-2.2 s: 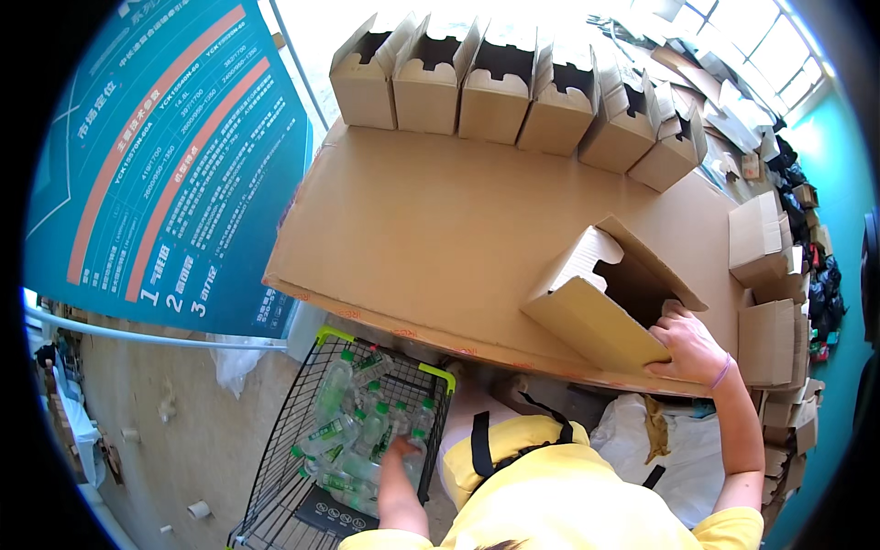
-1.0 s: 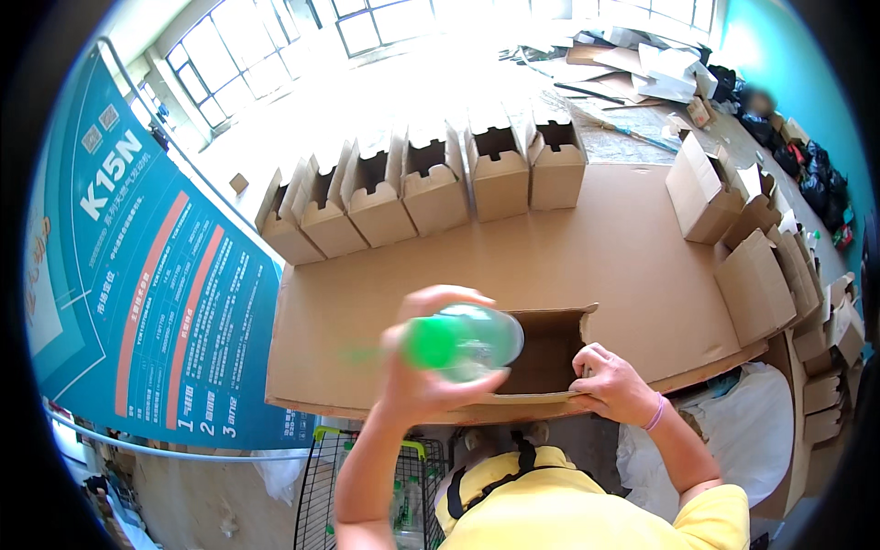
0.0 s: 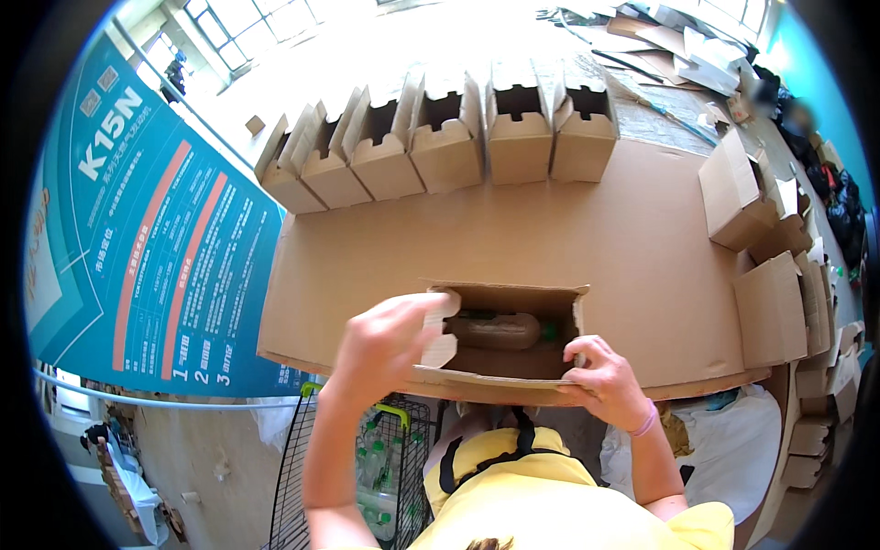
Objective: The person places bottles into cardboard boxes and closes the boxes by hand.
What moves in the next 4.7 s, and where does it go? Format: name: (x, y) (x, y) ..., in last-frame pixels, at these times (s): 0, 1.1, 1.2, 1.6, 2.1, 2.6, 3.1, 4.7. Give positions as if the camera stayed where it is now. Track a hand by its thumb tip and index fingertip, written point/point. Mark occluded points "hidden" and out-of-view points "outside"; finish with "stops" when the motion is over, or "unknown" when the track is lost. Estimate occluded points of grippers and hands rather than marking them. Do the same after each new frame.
brown cardboard box: (502, 337) (486, 338) (488, 338) (488, 334) (497, 333) (513, 334) (509, 343) (475, 330)
clear bottle with green cap: hidden (346, 427) (350, 423) (363, 432) (311, 347) (503, 350) (504, 367) hidden
left hand: (433, 322)/(436, 304) (358, 450)/(335, 438) (364, 440)/(341, 432) (366, 433)/(364, 437) (316, 408)/(319, 299) (473, 376)/(479, 342) (494, 357)/(493, 349) (486, 415)/(473, 361)
right hand: (561, 391)/(572, 385) (570, 391)/(575, 382) (570, 391)/(574, 382) (560, 391)/(567, 386) (552, 392)/(563, 383) (542, 393)/(554, 389) (541, 397)/(555, 393) (556, 271)/(546, 253)

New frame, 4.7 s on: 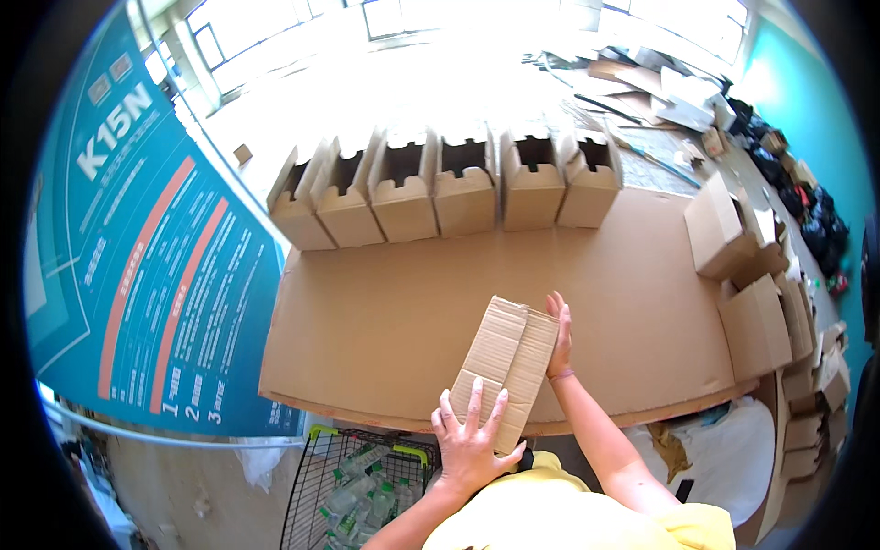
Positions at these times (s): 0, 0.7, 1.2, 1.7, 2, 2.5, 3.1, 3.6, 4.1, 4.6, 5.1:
brown cardboard box: (505, 368) (309, 303) (285, 277) stops
brown cardboard box: (755, 326) (755, 326) (755, 326) (755, 326) (755, 326) (760, 324) (581, 357) (499, 383) (510, 385) (514, 386) (533, 383)
clear bottle with green cap: hidden hidden hidden hidden hidden hidden hidden hidden (405, 534) (310, 440) (520, 389)
left hand: (519, 446)/(508, 397) (336, 347)/(308, 322) (291, 301)/(274, 277) (309, 329)/(288, 304) (459, 388)/(452, 361) (413, 423)/(411, 416) (380, 508)/(377, 511) (416, 541)/(406, 534) outside/(390, 541) (349, 464)/(301, 400) (495, 415)/(505, 370)
right hand: (569, 312)/(556, 297) (338, 325)/(352, 315) (360, 366)/(351, 352) (579, 379)/(588, 356) (742, 366)/(767, 347) (748, 343)/(756, 340) (598, 405)/(609, 402) (544, 429)/(552, 425) (555, 434)/(556, 427) (538, 436)/(544, 426) (557, 436)/(566, 431)

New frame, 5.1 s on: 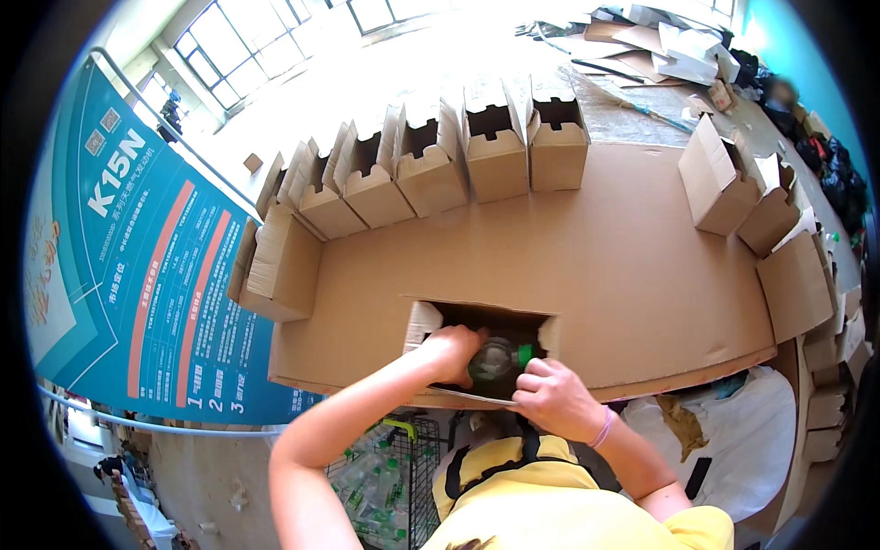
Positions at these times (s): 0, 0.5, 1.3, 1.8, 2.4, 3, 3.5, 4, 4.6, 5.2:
clear bottle with green cap: (495, 359) (503, 341) (483, 335) stops
clear bottle with green cap: hidden hidden hidden hidden hidden (401, 452) (280, 408) (510, 348) (498, 375) hidden
left hand: (465, 384)/(478, 339) (480, 332)/(482, 333) (383, 444)/(367, 436) (384, 446)/(374, 426) (388, 452)/(378, 432) (408, 467)/(399, 473) (267, 422)/(276, 384) (481, 376)/(499, 327) (485, 382)/(489, 369) (440, 342)/(421, 325)
right hand: (519, 408)/(528, 403) (516, 404)/(524, 401) (532, 394)/(535, 388) (537, 402)/(539, 394) (536, 399)/(539, 392) (523, 401)/(526, 392) (515, 399)/(527, 392) (529, 397)/(538, 392) (524, 407)/(534, 400) (532, 364)/(534, 323)

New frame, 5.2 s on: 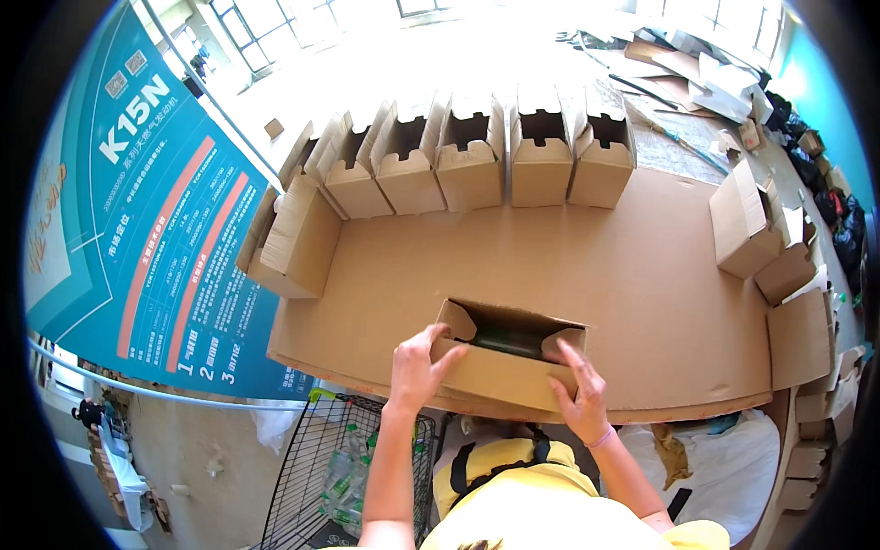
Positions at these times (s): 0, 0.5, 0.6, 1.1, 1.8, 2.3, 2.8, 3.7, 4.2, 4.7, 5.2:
brown cardboard box: (509, 357) (507, 357) (513, 356) (501, 348) (361, 263) (347, 241) stops
brown cardboard box: (744, 223) (744, 223) (744, 223) (744, 223) (744, 223) (744, 223) (744, 223) (732, 225) (546, 303) (504, 342) (508, 347)
left hand: (464, 348)/(445, 327) (494, 315)/(485, 271) (500, 349)/(498, 301) (492, 429)/(483, 375) (372, 301)/(348, 271) (359, 258)/(341, 238) (351, 285)/(332, 257) (354, 492)/(351, 489) (390, 480)/(388, 480) (412, 451)/(402, 435) (417, 458)/(400, 433)
right hand: (553, 381)/(564, 342) (572, 367)/(592, 341) (579, 364)/(597, 339) (588, 291)/(578, 279) (375, 283)/(390, 273) (378, 340)/(382, 323) (591, 349)/(603, 328) (733, 226)/(733, 214) (583, 356)/(577, 349) (553, 405)/(545, 395) (555, 407)/(549, 398)

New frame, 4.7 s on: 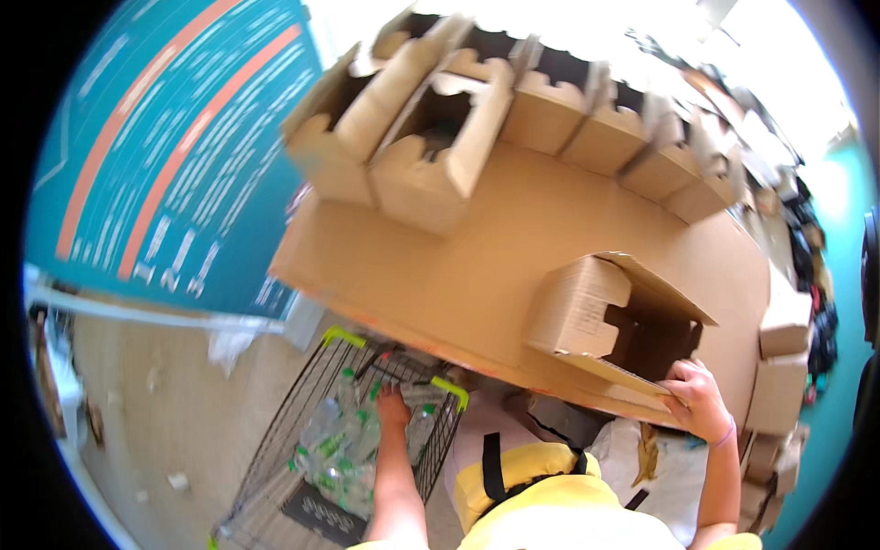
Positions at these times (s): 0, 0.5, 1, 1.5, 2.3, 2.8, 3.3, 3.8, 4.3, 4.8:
brown cardboard box: (619, 327) (623, 332) (625, 332) (647, 356) (646, 361) (652, 349) (646, 336) (635, 337) (640, 341) (647, 341)
clear bottle with green cap: (415, 395) (412, 400) (352, 438) (809, 372) (603, 337) (632, 342) stops
clear bottle with green cap: hidden hidden hidden hidden hidden hidden hidden hidden (375, 430) (361, 419)
left hand: (404, 407)/(394, 386) (408, 415)/(389, 381) (341, 444)/(338, 433) (697, 446)/(707, 308) (576, 346)/(579, 339) (644, 340)/(648, 313) (354, 422)/(343, 415) (382, 449)/(354, 426) (388, 448)/(359, 420) (384, 432)/(340, 405)
right hand: (662, 401)/(658, 392) (655, 403)/(655, 394) (643, 396)/(641, 390) (655, 412)/(656, 411) (648, 421)/(653, 422) (658, 404)/(663, 404) (669, 400)/(677, 398) (675, 400)/(681, 394) (670, 402)/(677, 398) (658, 401)/(665, 398)

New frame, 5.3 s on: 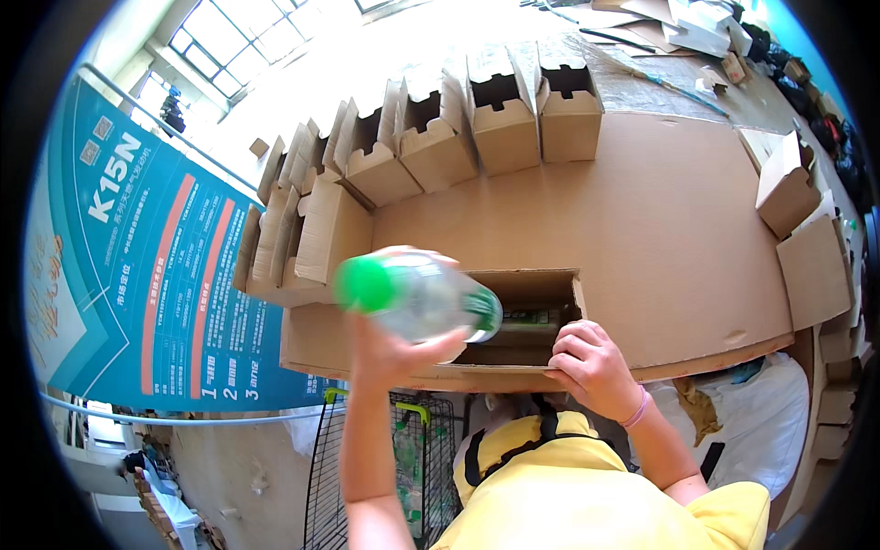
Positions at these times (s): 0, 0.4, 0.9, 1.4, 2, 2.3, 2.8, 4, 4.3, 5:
brown cardboard box: (516, 322) (507, 329) (505, 331) (494, 323) (508, 328) (517, 333) (408, 277) (386, 231) (387, 233) (376, 235)
brown cardboard box: (815, 271) (815, 271) (815, 271) (815, 271) (815, 271) (815, 271) (815, 271) (815, 271) (810, 269) (693, 277)
clear bottle with green cap: (419, 297) (517, 358) (515, 360) (499, 341) hidden hidden hidden hidden hidden hidden
left hand: (461, 336)/(420, 258) (496, 376)/(519, 342) (514, 356)/(514, 358) (454, 351)/(449, 326) (493, 305)/(487, 273) (496, 392)/(495, 321) (443, 337)/(408, 304) (386, 260)/(365, 239) (383, 270)/(359, 246) (402, 286)/(372, 250)
right hand: (548, 373)/(557, 367) (544, 383)/(551, 377) (543, 386)/(552, 378) (559, 358)/(574, 315) (578, 334)/(610, 305) (605, 342)/(604, 323) (449, 281)/(464, 262) (775, 300)/(794, 283) (821, 292)/(841, 276) (724, 331)/(732, 329)

